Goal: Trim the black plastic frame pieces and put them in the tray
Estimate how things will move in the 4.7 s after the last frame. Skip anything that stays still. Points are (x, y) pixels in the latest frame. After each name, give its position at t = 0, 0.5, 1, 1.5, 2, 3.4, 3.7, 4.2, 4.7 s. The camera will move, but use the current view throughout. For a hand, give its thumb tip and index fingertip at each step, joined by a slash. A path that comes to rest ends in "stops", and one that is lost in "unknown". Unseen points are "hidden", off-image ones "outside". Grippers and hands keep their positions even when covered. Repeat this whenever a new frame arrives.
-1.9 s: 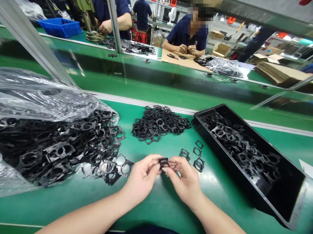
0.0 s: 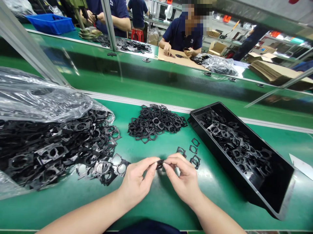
black plastic frame piece: (160, 164) (161, 165) (161, 168) (158, 171) (161, 173) (160, 165) stops
left hand: (155, 166)/(161, 160) (155, 168)/(162, 162) (156, 170)/(164, 164) (157, 167)/(163, 170) (159, 170)/(164, 170) (154, 168)/(158, 162) (153, 168)/(158, 162) (154, 168)/(158, 163) (157, 169)/(160, 161)

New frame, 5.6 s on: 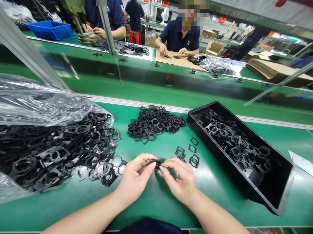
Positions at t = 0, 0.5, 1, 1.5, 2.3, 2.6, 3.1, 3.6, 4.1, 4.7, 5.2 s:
black plastic frame piece: (157, 164) (157, 164) (160, 165) (160, 166) (160, 169) (160, 169) (159, 171) (159, 173) (159, 168) (161, 171) (161, 167)
left hand: (156, 164)/(157, 161) (155, 166)/(157, 162) (152, 170)/(162, 167) (158, 168)/(158, 168) (159, 168)/(158, 165) (159, 167)/(158, 167) (160, 168)/(158, 169) (161, 170)/(156, 174) (161, 168)/(157, 172) (162, 175)/(160, 176) (161, 168)/(156, 172)
right hand: (163, 168)/(161, 170) (165, 167)/(163, 163) (162, 165)/(160, 168) (163, 167)/(161, 168) (165, 169)/(162, 165) (165, 171)/(163, 163) (163, 172)/(162, 168) (162, 174)/(161, 173) (162, 168)/(161, 168) (164, 170)/(163, 171) (164, 167)/(164, 169)

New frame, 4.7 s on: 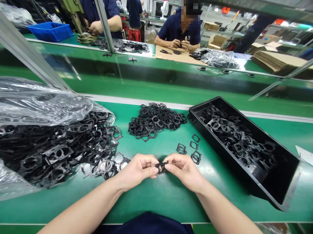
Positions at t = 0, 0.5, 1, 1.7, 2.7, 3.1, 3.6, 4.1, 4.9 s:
black plastic frame piece: (161, 167) (161, 163) stops
left hand: (163, 171)/(161, 173) (162, 164)/(156, 168) (159, 160)/(155, 163) (159, 161)/(156, 166) (159, 158)/(155, 163) (159, 160)/(154, 166) (159, 163)/(160, 168) (159, 166)/(158, 170) (160, 160)/(156, 162)
right hand: (165, 166)/(163, 167) (165, 164)/(165, 166) (164, 163)/(163, 161) (161, 170)/(164, 166) (163, 165)/(163, 162) (161, 165)/(162, 163) (165, 163)/(164, 161) (163, 166)/(163, 164) (164, 165)/(162, 164)

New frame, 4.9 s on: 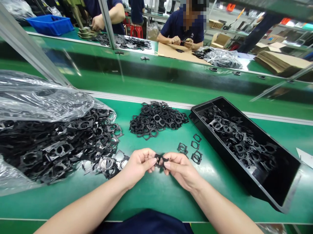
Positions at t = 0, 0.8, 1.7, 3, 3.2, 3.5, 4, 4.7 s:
small black plastic ring frame: (182, 148) (182, 148) (182, 148) (181, 148) (181, 146) (171, 155) (164, 168) (161, 160)
black rectangular frame plate: (124, 163) (124, 163) (124, 163) (124, 163) (126, 162) (129, 161) (160, 167) (158, 160)
left hand: (162, 159)/(157, 161) (162, 160)/(158, 161) (160, 159)/(154, 163) (160, 171)/(161, 168) (144, 175)/(143, 168) (128, 168)/(131, 158) (158, 167)/(161, 167) (156, 167)/(165, 155)
right hand: (165, 164)/(163, 163) (165, 162)/(164, 162) (162, 163)/(162, 161) (181, 150)/(186, 153) (181, 146)/(185, 148) (170, 155)/(173, 156) (162, 169)/(164, 171) (163, 162)/(162, 166)

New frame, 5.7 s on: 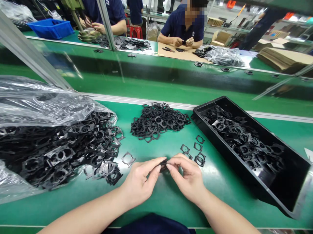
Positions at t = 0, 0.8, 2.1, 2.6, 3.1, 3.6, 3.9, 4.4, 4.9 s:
black rectangular frame plate: (162, 165) (163, 168) (164, 164) (164, 165) (159, 159) (160, 159) (159, 161) (161, 163) (162, 164)
left hand: (160, 169)/(168, 160) (164, 170)/(169, 162) (159, 168)/(164, 161) (162, 167)/(166, 162) (158, 159)/(157, 155) (160, 161)/(158, 157) (160, 163)/(162, 159) (161, 165)/(162, 160) (161, 166)/(164, 163)
right hand: (170, 165)/(168, 168) (168, 166)/(170, 171) (173, 168)/(170, 168) (173, 163)/(170, 168) (167, 165)/(164, 165) (168, 164)/(166, 168) (168, 168)/(164, 167) (171, 171)/(167, 170) (171, 172)/(167, 170)

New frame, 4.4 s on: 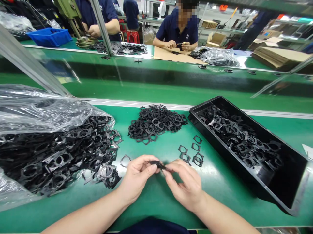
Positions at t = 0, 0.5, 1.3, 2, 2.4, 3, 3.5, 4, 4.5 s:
left hand: (158, 166)/(159, 162) (158, 168)/(161, 164) (154, 167)/(163, 166) (158, 164)/(158, 164) (159, 164)/(158, 162) (160, 164)/(161, 164) (159, 162)/(160, 167) (160, 165)/(161, 170) (158, 163)/(158, 166)
right hand: (168, 172)/(164, 171) (168, 172)/(164, 171) (167, 162)/(162, 173) (164, 164)/(165, 163) (164, 167)/(163, 166) (163, 168)/(163, 169) (163, 168)/(164, 170) (163, 168)/(164, 172) (162, 166)/(164, 168)

